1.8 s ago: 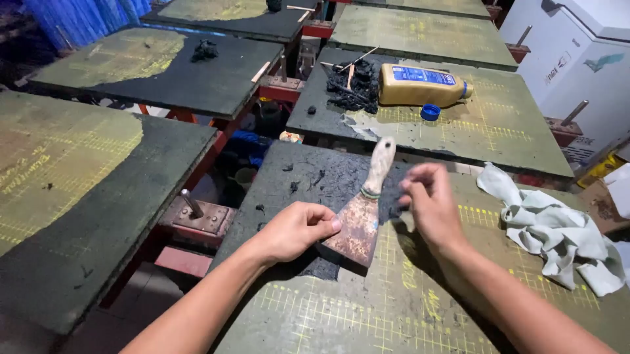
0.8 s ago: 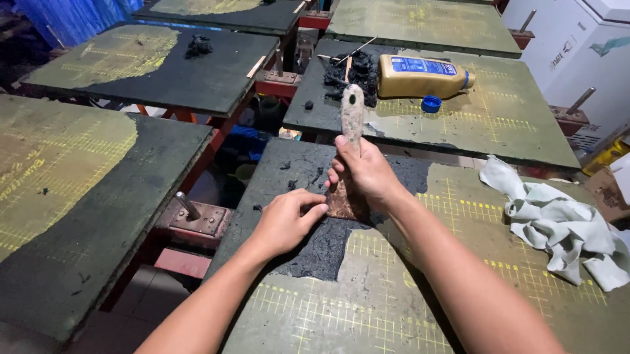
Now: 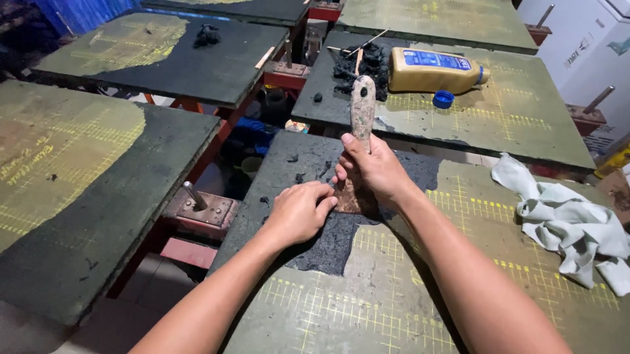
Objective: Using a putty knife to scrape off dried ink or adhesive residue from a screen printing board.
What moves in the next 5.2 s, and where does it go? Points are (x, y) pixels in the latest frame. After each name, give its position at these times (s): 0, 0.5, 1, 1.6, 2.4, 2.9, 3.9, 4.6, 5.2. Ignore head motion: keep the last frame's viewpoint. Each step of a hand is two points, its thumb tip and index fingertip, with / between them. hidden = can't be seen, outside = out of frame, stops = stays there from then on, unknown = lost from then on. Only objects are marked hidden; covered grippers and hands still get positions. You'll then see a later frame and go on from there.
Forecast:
rusty putty knife with pale handle: (359, 150) (401, 112) (384, 156) (381, 157) (374, 152) (376, 153) (372, 154) (375, 150) (372, 155)
left hand: (332, 200)/(332, 207) (318, 188)/(329, 182) (318, 214)/(319, 216) (347, 207)/(349, 208) (344, 201)/(341, 209) (341, 205)/(339, 214) (336, 200)/(343, 206) (339, 200)/(342, 204) (336, 206)/(335, 213)
right hand: (335, 131)/(341, 155) (398, 81)/(387, 108) (381, 129)/(371, 131) (369, 136)/(365, 139) (354, 142)/(357, 143) (354, 150)/(354, 150) (358, 145)/(346, 155) (370, 139)/(360, 146) (365, 142)/(358, 152)

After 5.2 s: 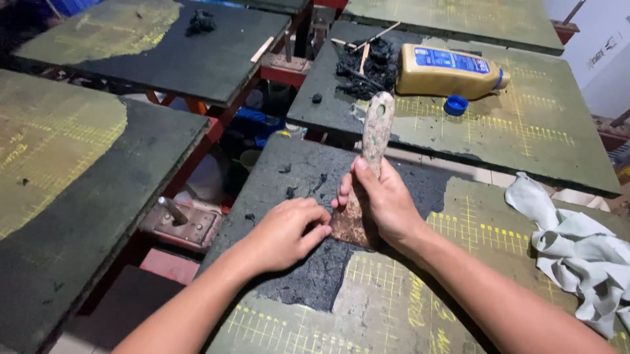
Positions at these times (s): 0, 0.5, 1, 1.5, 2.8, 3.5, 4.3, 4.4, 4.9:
rusty putty knife with pale handle: (368, 174) (368, 172) (364, 172) (375, 169) (370, 174) (371, 170) stops
left hand: (326, 228)/(325, 234) (327, 224)/(321, 229) (326, 225)/(321, 233) (300, 197)/(311, 178) (323, 222)/(334, 215) (323, 225)/(338, 203) (328, 238)/(339, 203) stops
right hand: (360, 159)/(353, 169) (356, 153)/(351, 169) (347, 161)/(348, 174) (378, 145)/(358, 164) (353, 159)/(347, 167) (357, 157)/(347, 166) (368, 153)/(359, 163) (366, 153)/(357, 164) (359, 156)/(355, 165)

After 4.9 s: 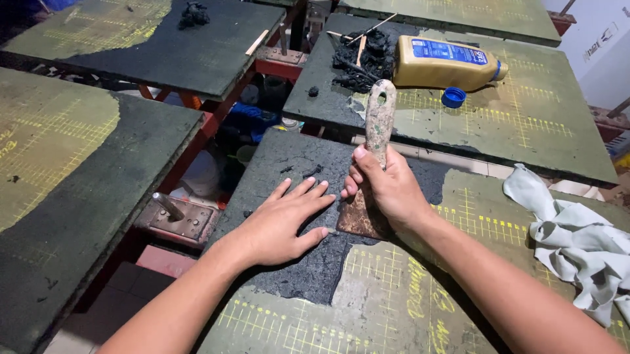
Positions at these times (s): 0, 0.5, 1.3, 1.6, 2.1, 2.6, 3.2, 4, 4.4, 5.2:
rusty putty knife with pale handle: (373, 162) (371, 163) (384, 159) (382, 144) (385, 165) (378, 164) (384, 159) (379, 169) (375, 166) (392, 174)
right hand: (356, 148)/(352, 158) (350, 146)/(349, 160) (369, 145)/(360, 160) (367, 133)/(361, 148) (381, 144)/(368, 160) (366, 146)/(361, 169) (383, 135)/(367, 155) (371, 146)/(362, 168) (364, 148)/(354, 170) (381, 149)/(374, 170)

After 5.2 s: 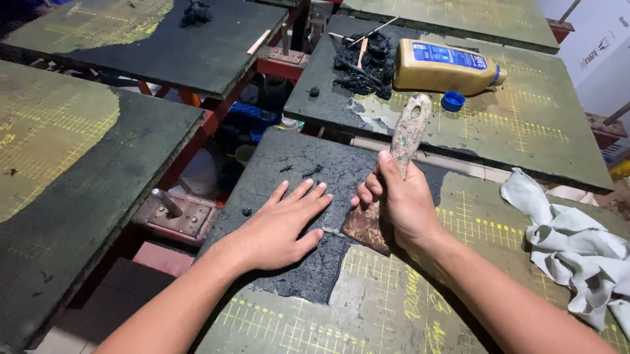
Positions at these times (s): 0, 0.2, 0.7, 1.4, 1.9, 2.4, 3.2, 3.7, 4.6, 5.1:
rusty putty knife with pale handle: (392, 175) (391, 175) (397, 168) (380, 175) (375, 168) (383, 175) (389, 170) (389, 170) (383, 168) (382, 169)
right hand: (382, 150)/(374, 171) (378, 149)/(373, 173) (399, 139)/(384, 161) (383, 143)/(365, 168) (361, 144)/(355, 177) (390, 143)/(372, 165) (371, 149)/(372, 181) (368, 150)/(373, 184) (365, 148)/(371, 181) (364, 148)/(370, 187)

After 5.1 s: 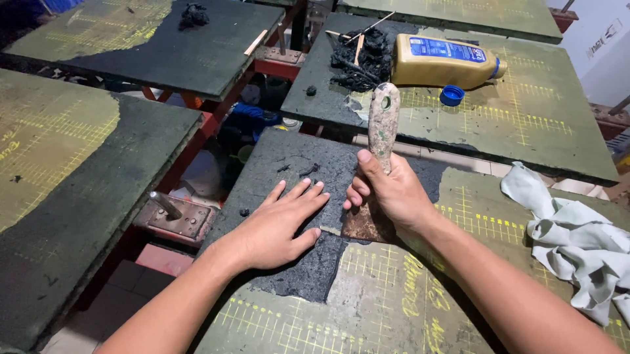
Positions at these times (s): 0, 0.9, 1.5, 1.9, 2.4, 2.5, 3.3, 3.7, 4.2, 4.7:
rusty putty knife with pale handle: (377, 166) (407, 151) (397, 166) (393, 172) (385, 174) (384, 173) (394, 176) (392, 178) (402, 175) (396, 180)
left hand: (316, 233)/(330, 194) (324, 269)/(330, 228) (342, 281)/(347, 236) (337, 275)/(344, 243) (336, 268)/(342, 244) (336, 267)/(342, 245) (340, 278)/(347, 242) (337, 273)/(345, 246) (334, 273)/(341, 229) (340, 281)/(346, 252)
right hand: (358, 146)/(365, 185) (388, 137)/(393, 153) (380, 149)/(380, 166) (379, 152)/(385, 179) (367, 160)/(377, 187) (367, 159)/(379, 185) (377, 156)/(384, 178) (374, 158)/(382, 184) (392, 151)/(391, 162) (380, 156)/(383, 190)

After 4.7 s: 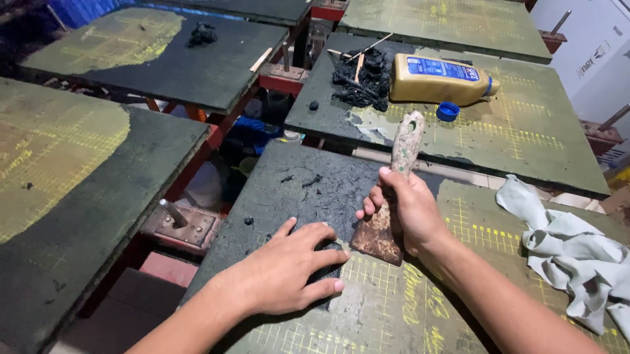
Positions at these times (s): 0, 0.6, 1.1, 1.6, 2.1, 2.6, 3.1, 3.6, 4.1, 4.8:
rusty putty knife with pale handle: (395, 190) (427, 159) (401, 167) (383, 185) (381, 187) (377, 182) (396, 169) (383, 167) (368, 180) (364, 179)
left hand: (341, 288)/(347, 260) (342, 291)/(349, 251) (337, 286)/(327, 250) (325, 234)/(334, 226) (335, 225)/(341, 225) (333, 230)/(329, 236) (335, 221)/(341, 225) (324, 273)/(341, 246) (318, 229)/(327, 235) (326, 227)/(322, 237)
right hand: (379, 168)/(382, 200) (427, 139)/(410, 153) (381, 162)/(383, 165) (373, 156)/(365, 183) (369, 154)/(368, 189) (356, 156)/(362, 194) (396, 139)/(375, 172) (371, 144)/(368, 160) (363, 151)/(345, 167) (347, 157)/(337, 184)

